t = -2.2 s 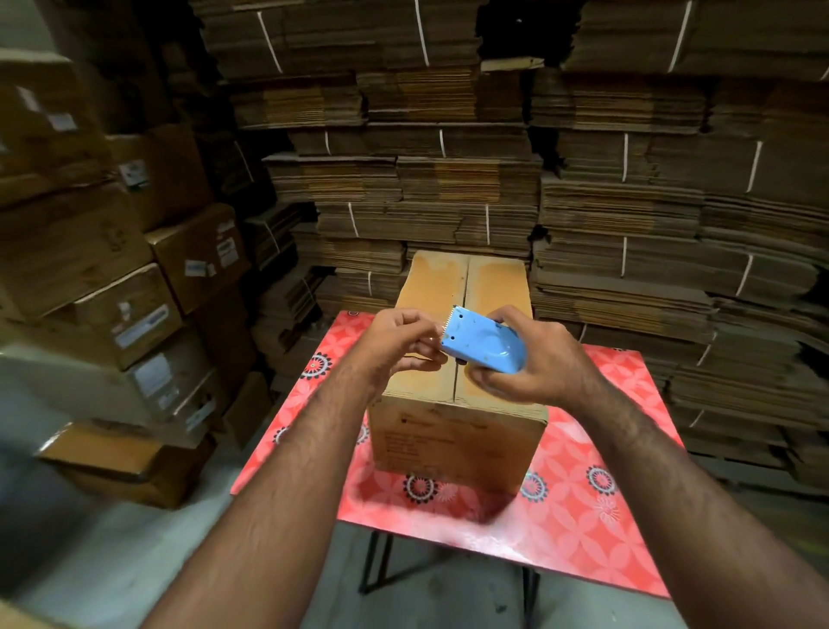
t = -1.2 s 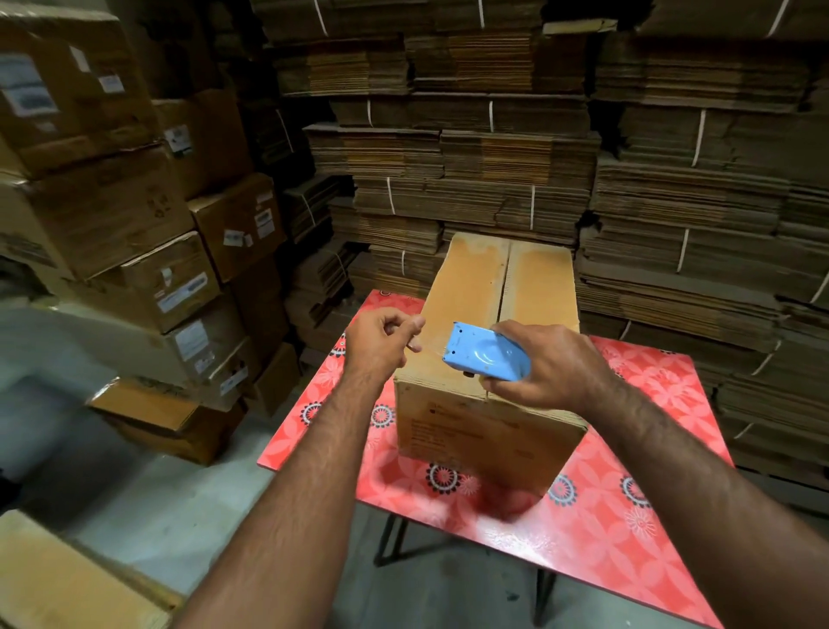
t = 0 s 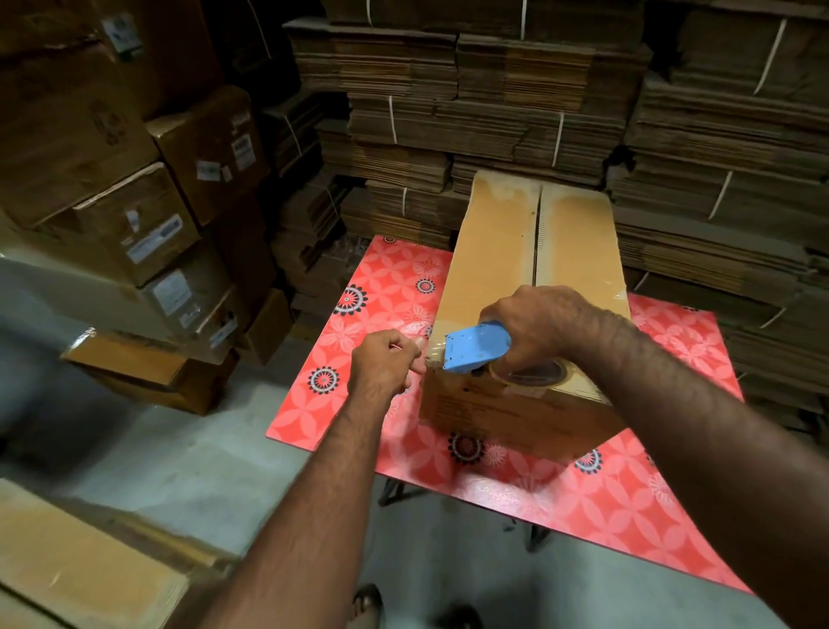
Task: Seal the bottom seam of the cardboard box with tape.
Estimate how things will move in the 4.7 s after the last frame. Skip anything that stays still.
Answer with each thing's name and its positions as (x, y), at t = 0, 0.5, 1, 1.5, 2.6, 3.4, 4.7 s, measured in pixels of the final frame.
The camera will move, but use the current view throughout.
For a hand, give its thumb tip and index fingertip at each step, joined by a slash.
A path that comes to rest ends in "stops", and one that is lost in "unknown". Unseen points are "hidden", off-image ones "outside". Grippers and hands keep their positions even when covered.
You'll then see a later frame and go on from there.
blue tape dispenser: (499, 351) (488, 350) (481, 350) (496, 359) (573, 373) (580, 376) (722, 425)
left hand: (420, 339)/(418, 357) (421, 346)/(408, 341) (420, 376)/(427, 329) (409, 399)/(429, 345) (430, 416)/(458, 349) (468, 425)/(496, 355) (539, 442)/(564, 369)
right hand: (488, 366)/(479, 326) (480, 365)/(481, 331) (478, 368)/(466, 316) (501, 364)/(474, 317) (558, 377)/(528, 324) (563, 378)/(538, 327) (691, 432)/(664, 365)

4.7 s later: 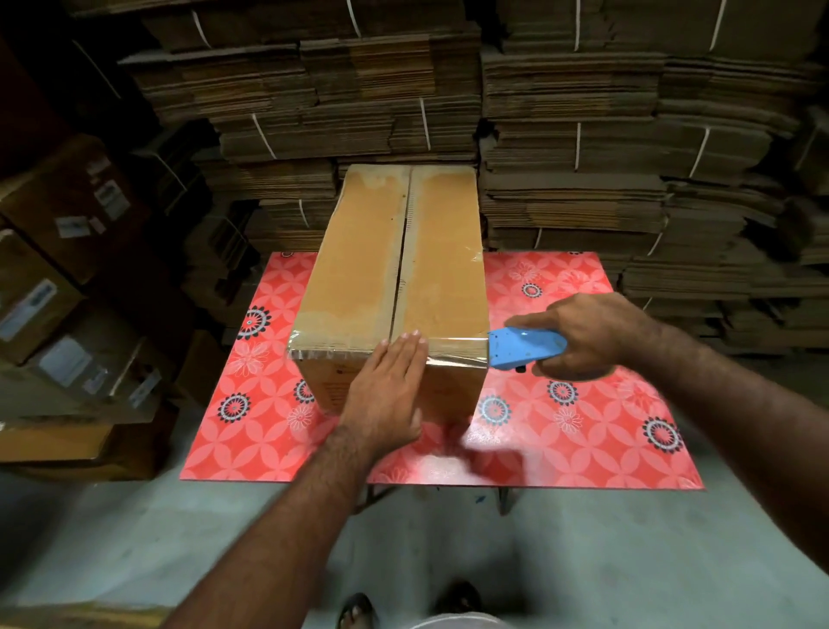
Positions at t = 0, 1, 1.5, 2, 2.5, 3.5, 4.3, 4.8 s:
blue tape dispenser: (534, 349) (550, 362) (554, 365) (544, 371) (557, 383) (547, 410) stops
left hand: (414, 409)/(421, 335) (456, 409)/(471, 344) (480, 390)/(488, 356) (476, 384)/(488, 354) (468, 395)/(481, 358) (288, 343)/(295, 323) (283, 367)/(276, 321) (262, 358)/(275, 332)
right hand: (529, 362)/(503, 309) (547, 375)/(525, 323) (554, 381)/(533, 331) (536, 378)/(521, 334) (545, 411)/(563, 368) (314, 334)/(324, 323) (306, 351)/(322, 330) (301, 347)/(321, 329)

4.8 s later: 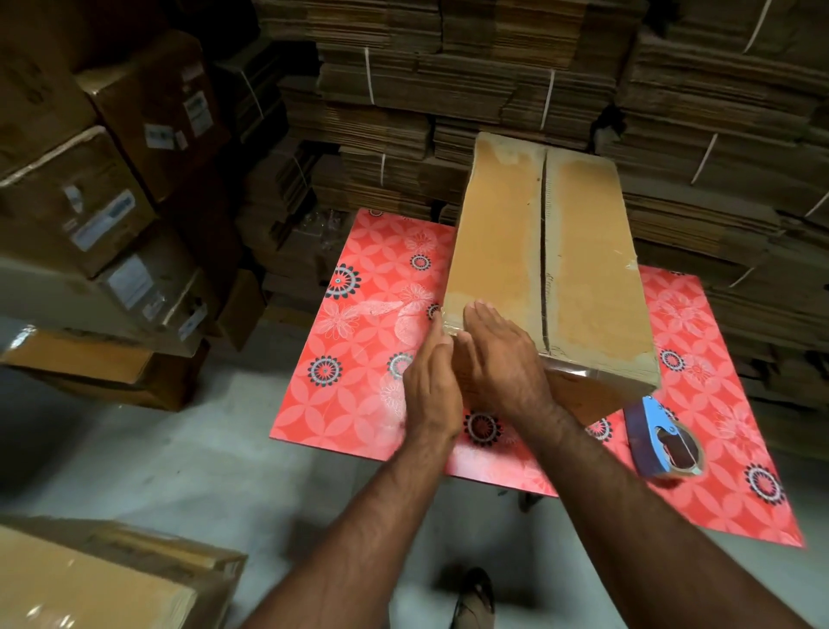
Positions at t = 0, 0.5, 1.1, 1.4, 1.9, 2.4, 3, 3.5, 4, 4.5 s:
left hand: (443, 342)/(439, 312) (421, 320)/(466, 313) (449, 313)/(481, 320) (453, 337)/(458, 309) (459, 345)/(477, 320) (468, 355)/(497, 327) (520, 351)/(530, 325) (496, 400)/(520, 347) (498, 380)/(535, 343) (528, 372)/(554, 341)
right hand: (464, 335)/(470, 315) (467, 336)/(472, 312) (469, 335)/(472, 306) (483, 343)/(479, 315) (514, 348)/(510, 324) (524, 355)/(526, 331) (557, 350)/(559, 326) (564, 406)/(578, 356) (588, 372)/(582, 342) (594, 372)/(590, 343)

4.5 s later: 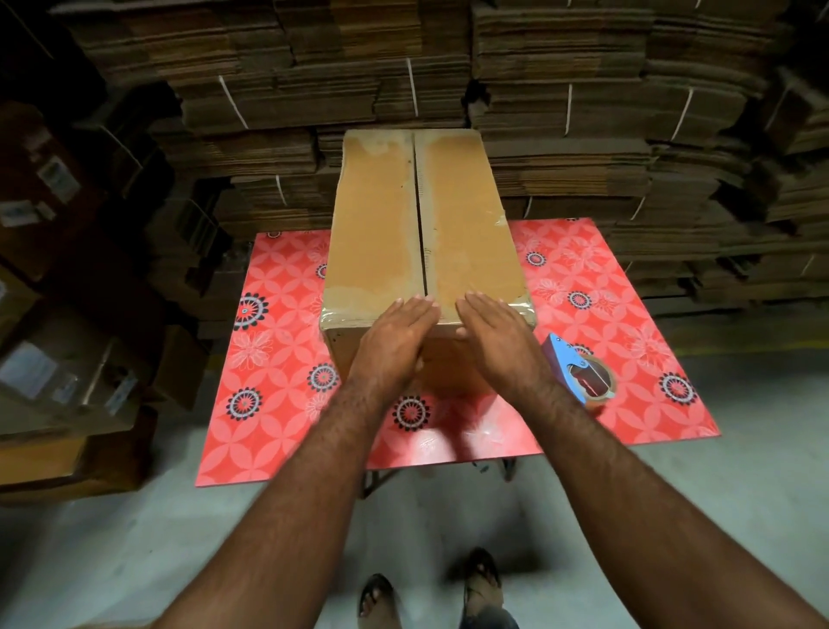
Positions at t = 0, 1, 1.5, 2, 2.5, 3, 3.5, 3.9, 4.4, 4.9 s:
left hand: (415, 348)/(432, 312) (487, 320)/(477, 303) (515, 356)/(522, 314) (537, 325)/(528, 314) (534, 323)/(531, 306) (519, 330)/(526, 305) (501, 354)/(518, 304) (490, 348)/(515, 304) (498, 343)/(521, 303) (504, 342)/(515, 306)
right hand: (471, 330)/(467, 304) (512, 326)/(513, 299) (511, 368)/(537, 308) (531, 362)/(536, 306) (558, 380)/(559, 323) (547, 328)/(546, 296) (530, 346)/(534, 304) (506, 349)/(530, 292) (520, 339)/(515, 299) (535, 345)/(545, 284)

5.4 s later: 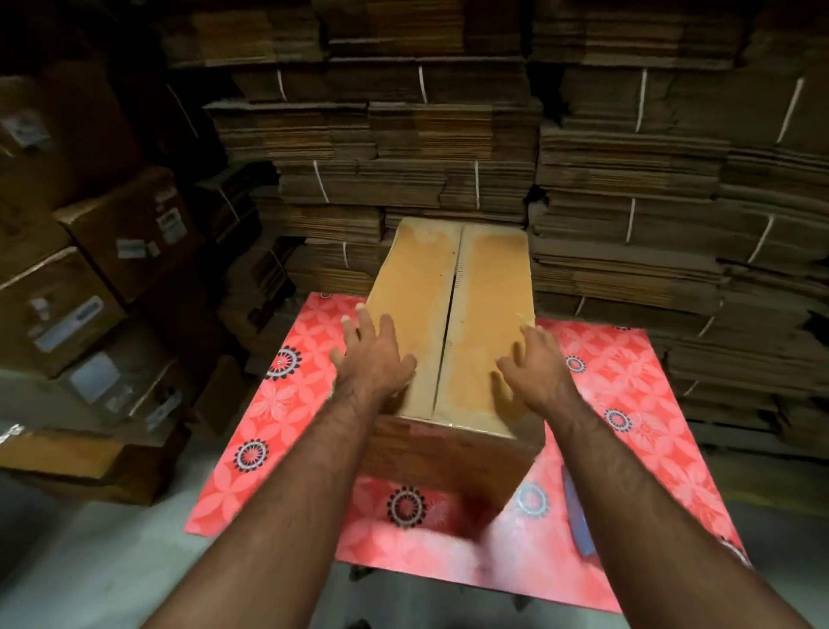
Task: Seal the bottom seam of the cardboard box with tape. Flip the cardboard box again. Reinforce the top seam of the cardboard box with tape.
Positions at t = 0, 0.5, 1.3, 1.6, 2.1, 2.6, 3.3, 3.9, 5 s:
blue tape dispenser: (580, 516) (580, 516) (580, 516) (580, 516) (580, 516) (580, 516) (580, 516) (580, 516) (599, 503)
brown cardboard box: (447, 370) (426, 350) (433, 321) (439, 318) (410, 320) (420, 330) (463, 390) (474, 386) (464, 410)
left hand: (413, 356)/(385, 317) (389, 320)/(351, 297) (467, 279)/(440, 259) (412, 314)/(407, 313) (416, 318)/(364, 346) (383, 310)/(344, 298) (372, 422)/(372, 389) (382, 421)/(378, 394) (474, 498)/(478, 499)
right hand: (500, 360)/(526, 331) (468, 370)/(516, 368) (448, 361)/(472, 381) (456, 263)/(466, 256) (414, 270)/(429, 246) (463, 289)/(486, 278) (535, 474)/(555, 438) (548, 451)/(568, 416) (598, 536)/(612, 519)

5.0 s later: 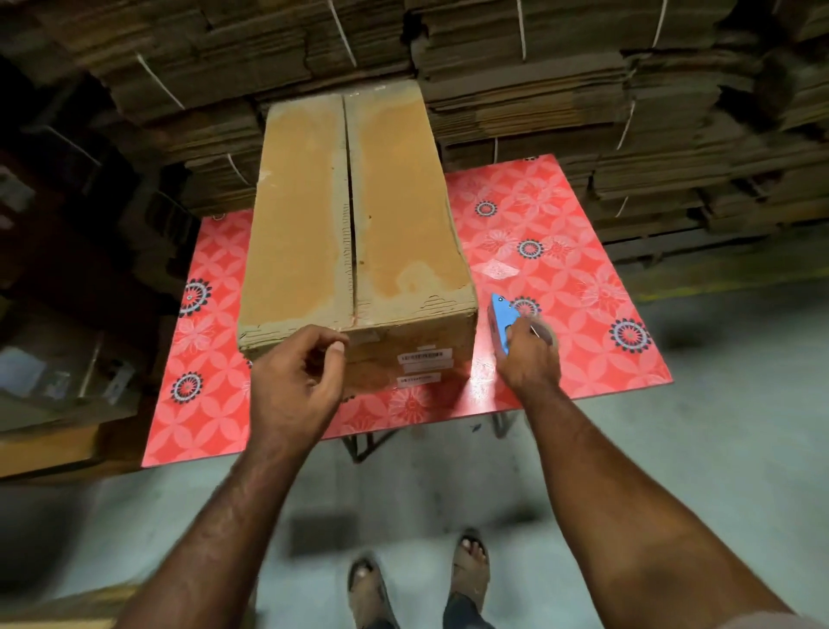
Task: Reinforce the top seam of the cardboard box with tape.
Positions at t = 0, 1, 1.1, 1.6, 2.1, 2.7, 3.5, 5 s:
blue tape dispenser: (517, 326) (313, 256) (297, 253) (269, 270) (293, 261) (316, 234) (326, 297) (330, 315)
left hand: (334, 339)/(345, 341) (160, 185)/(207, 226) (128, 193)/(173, 228) (128, 244)/(139, 263) (90, 228)/(144, 256) (167, 206)/(161, 230) (236, 307)/(227, 323) (197, 331)/(196, 334)
right hand: (510, 350)/(521, 332) (178, 362)/(225, 249) (162, 365)/(191, 251) (112, 373)/(150, 267) (143, 356)/(182, 268) (211, 301)/(246, 206) (297, 335)/(274, 270) (261, 358)/(251, 300)

